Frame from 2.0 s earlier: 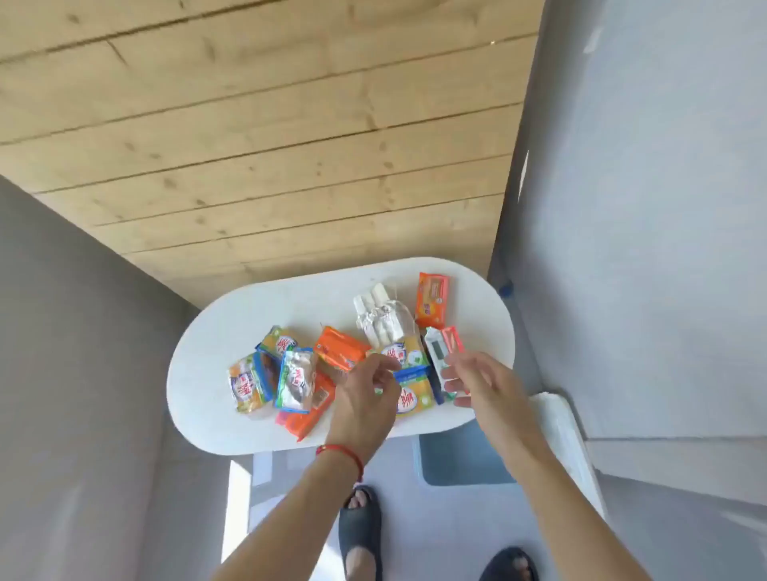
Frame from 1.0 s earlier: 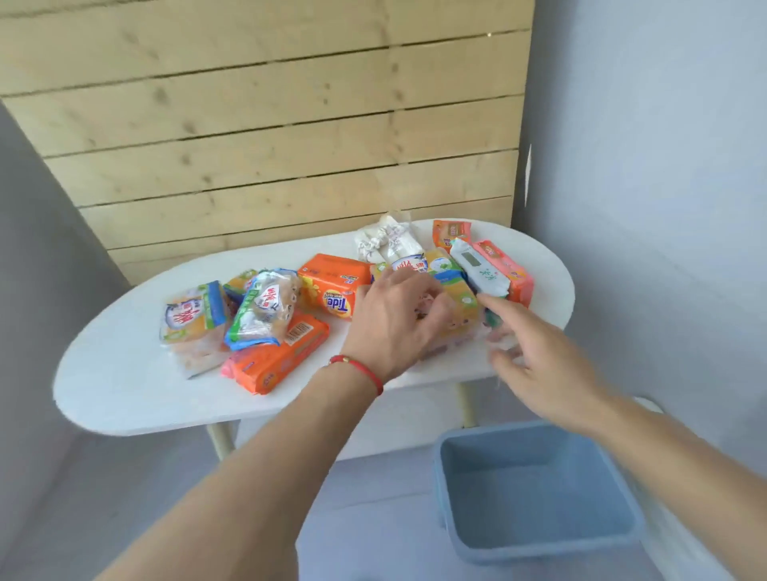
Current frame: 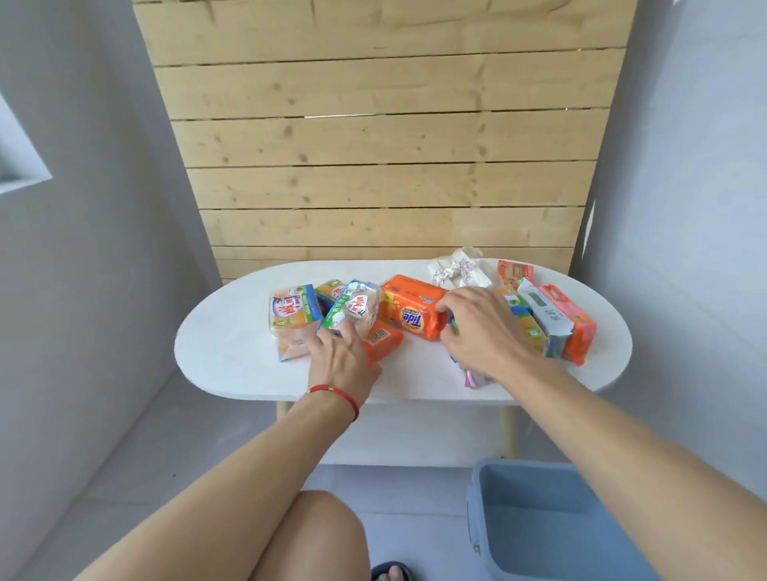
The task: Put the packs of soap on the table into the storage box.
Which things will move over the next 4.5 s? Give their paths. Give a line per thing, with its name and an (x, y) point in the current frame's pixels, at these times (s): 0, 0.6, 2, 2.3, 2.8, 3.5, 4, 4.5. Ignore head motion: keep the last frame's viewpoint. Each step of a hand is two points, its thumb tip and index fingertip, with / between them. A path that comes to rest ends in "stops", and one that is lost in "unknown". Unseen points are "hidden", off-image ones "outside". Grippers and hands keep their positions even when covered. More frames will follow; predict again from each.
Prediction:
orange soap pack with barcode: (379, 343) (428, 368) (482, 541) (464, 562) (457, 568) outside stops
white and green soap pack: (544, 315) (545, 308) (556, 544) (519, 565) (524, 572) outside outside outside
orange soap pack with pink edge: (570, 321) (561, 307) (592, 564) (552, 578) (551, 578) (550, 566) (550, 566) outside
left hand: (375, 355)/(345, 335) (453, 338)/(416, 353) (516, 577)/(482, 533) outside/(479, 564) outside/(510, 563) (467, 580)/(454, 550) (449, 555)/(446, 567) (457, 548)/(449, 557)
right hand: (450, 325)/(440, 311) (545, 321)/(560, 301) (559, 542)/(563, 547) (524, 579)/(547, 571) outside/(556, 559) outside/(485, 545) outside/(476, 550) outside/(532, 564)

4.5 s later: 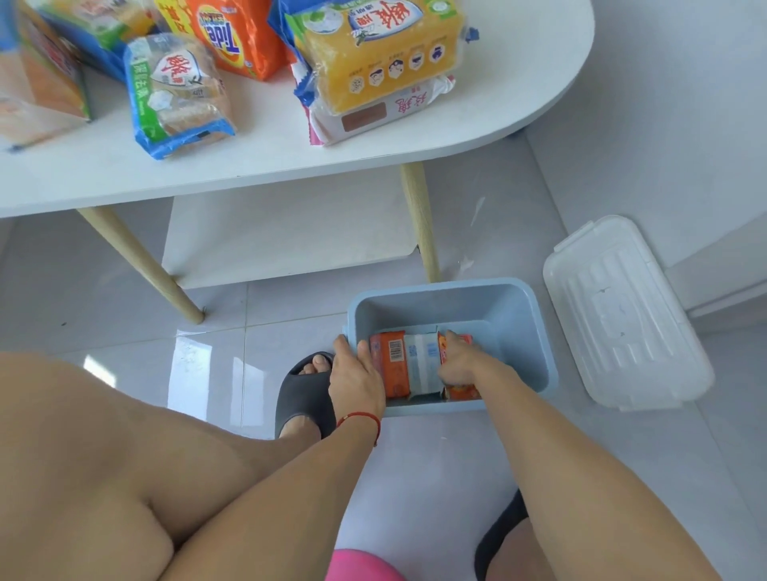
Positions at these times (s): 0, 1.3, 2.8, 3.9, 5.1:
yellow soap pack with blue ends: (383, 48) (383, 48) (413, 343) (393, 382) (379, 382)
orange soap pack: hidden outside (513, 348) (428, 368) (423, 372)
white and pink soap pack: (381, 110) (381, 110) (381, 110) (381, 110) (351, 89)
left hand: (360, 340)/(355, 348) (141, 12)/(148, 15) (439, 355)/(420, 354) (400, 391)/(410, 324) (251, 55)/(281, 32)
right hand: (447, 375)/(446, 335) outside (522, 366)/(527, 360) (432, 391)/(432, 322) (330, 91)/(351, 27)

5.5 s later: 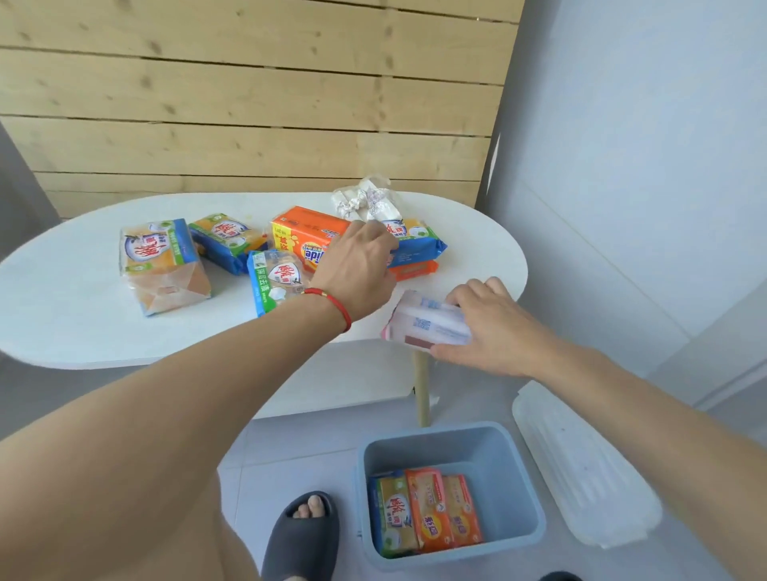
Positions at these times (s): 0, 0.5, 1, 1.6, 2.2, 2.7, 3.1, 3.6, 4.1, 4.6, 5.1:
white and pink soap pack: (429, 322) (462, 491) (460, 502) (466, 518) (469, 506) stops
blue and yellow soap pack: (411, 241) (411, 241) (411, 241) (411, 241) (411, 241) (403, 271) (380, 311) (409, 496) (415, 483) (415, 486) (420, 491)
slim orange soap pack: (413, 270) (413, 270) (413, 270) (413, 270) (413, 270) (420, 278) (425, 284) (501, 440) (489, 492) (485, 476) (497, 519)
left hand: (381, 266)/(390, 249) (413, 489)/(413, 474) (387, 506)/(374, 449) (393, 492)/(383, 440) (389, 279)/(392, 234) (390, 301)/(374, 258) (368, 332)/(360, 298) (400, 488)/(393, 510) (408, 472)/(407, 493) (405, 475)/(404, 486) (412, 482)/(409, 481)
right hand: (432, 348)/(449, 313) (464, 517)/(487, 488) (451, 511)/(474, 484) (443, 493)/(458, 498) (448, 291)/(446, 276) (437, 279)/(399, 242) (440, 311)/(438, 275) (519, 455)/(505, 409) (497, 477)/(500, 496) (492, 510)/(489, 490) (484, 485)/(476, 470)

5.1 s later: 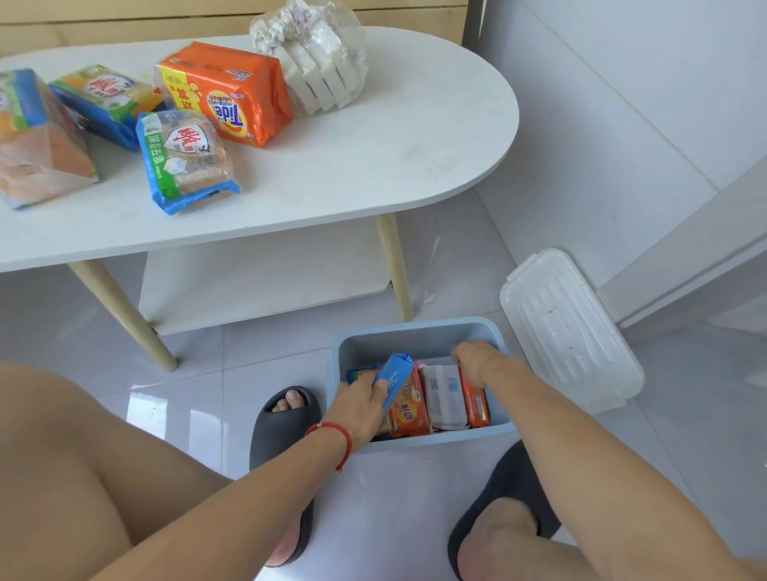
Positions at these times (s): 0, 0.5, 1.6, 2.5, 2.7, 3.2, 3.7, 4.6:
yellow soap pack with blue ends: (363, 414) (363, 414) (363, 414) (363, 414) (363, 414) (369, 383) (371, 388) (356, 385)
blue and yellow soap pack: (393, 381) (432, 375) (383, 360) (380, 358) (382, 357) (379, 358) (391, 358) (401, 359)
left hand: (384, 373)/(384, 371) (418, 365)/(420, 355) (348, 396)/(336, 358) (348, 400)/(334, 358) (366, 411)/(380, 397) (378, 423)/(388, 405) (378, 428)/(395, 398) (391, 414)/(383, 389)
right hand: (465, 369)/(457, 357) (439, 384)/(439, 359) (409, 385)/(402, 340) (392, 401)/(382, 350) (410, 399)/(388, 351) (416, 391)/(385, 351) (395, 376)/(418, 354) (433, 365)/(432, 345)

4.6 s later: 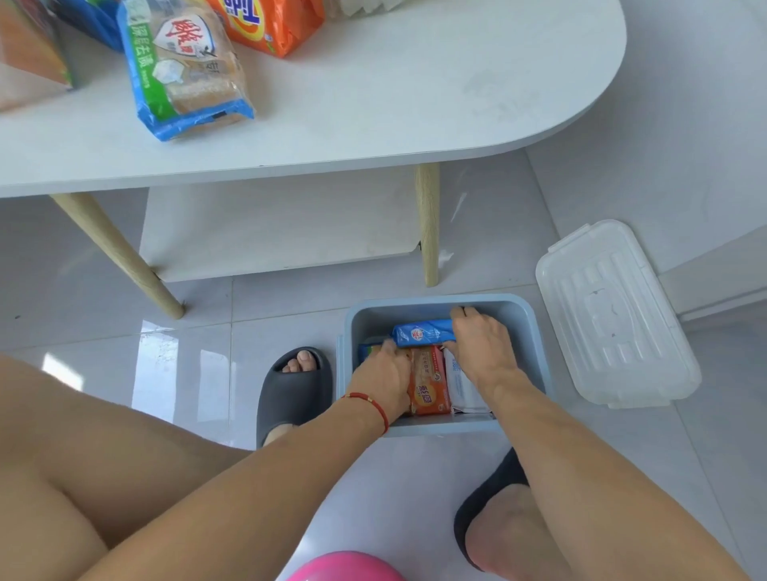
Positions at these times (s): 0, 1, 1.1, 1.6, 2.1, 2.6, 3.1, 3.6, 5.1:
yellow soap pack with blue ends: (374, 357) (382, 394) stops
blue and yellow soap pack: (425, 333) (425, 341) (421, 340) (419, 335) (415, 343) (410, 343) (412, 344) (383, 348) (382, 349)
left hand: (408, 388)/(400, 360) (381, 393)/(371, 367) (375, 388)/(372, 361) (404, 378)/(375, 371) (349, 373)/(351, 330) (348, 373)/(332, 328) stops
right hand: (458, 341)/(458, 319) (441, 332)/(458, 326) (441, 333)/(455, 331) (440, 328)/(447, 336) (436, 335)/(443, 345) (410, 347)/(443, 332) (444, 360)/(443, 333) (429, 364)/(420, 329) (403, 362)/(384, 327)

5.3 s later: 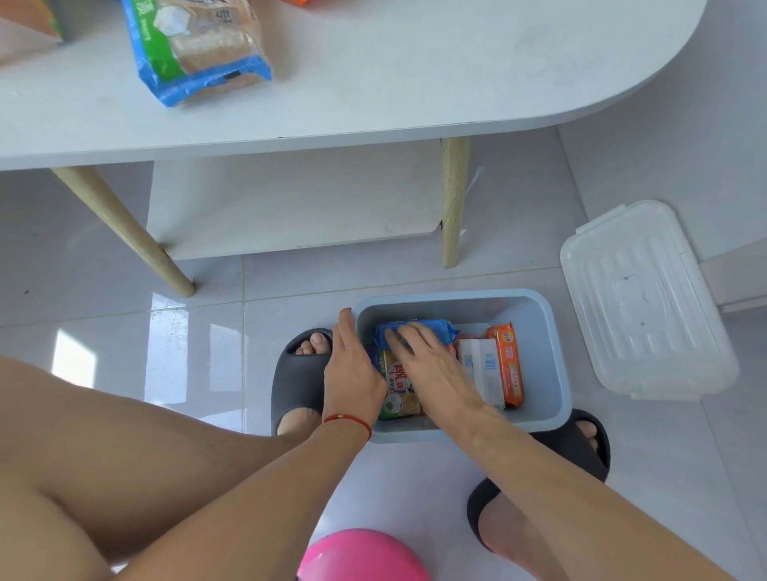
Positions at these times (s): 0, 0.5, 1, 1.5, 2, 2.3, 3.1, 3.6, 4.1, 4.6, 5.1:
clear soap pack with green and blue trim: (198, 41) (198, 41) (198, 41) (198, 41) (247, 67) (342, 126) (485, 320) (488, 322) (482, 319) (485, 322) (476, 323)
left hand: (367, 361)/(354, 313) (368, 362)/(354, 309) (371, 366)/(351, 313) (108, 55)/(150, 0) (179, 67)/(198, 80) (247, 101)/(217, 109) (465, 331)/(461, 313) (459, 337)/(469, 315) (448, 331)/(457, 316) (447, 352)/(466, 316) (434, 356)/(461, 312)
right hand: (428, 384)/(393, 328) (423, 369)/(415, 321) (428, 379)/(426, 356) (245, 63)/(198, 17) (198, 145)/(252, 68) (345, 190)/(363, 82) (518, 306)/(512, 300) (549, 339)/(536, 327) (506, 378)/(500, 359) (498, 365)/(501, 329) (480, 359)/(484, 308)

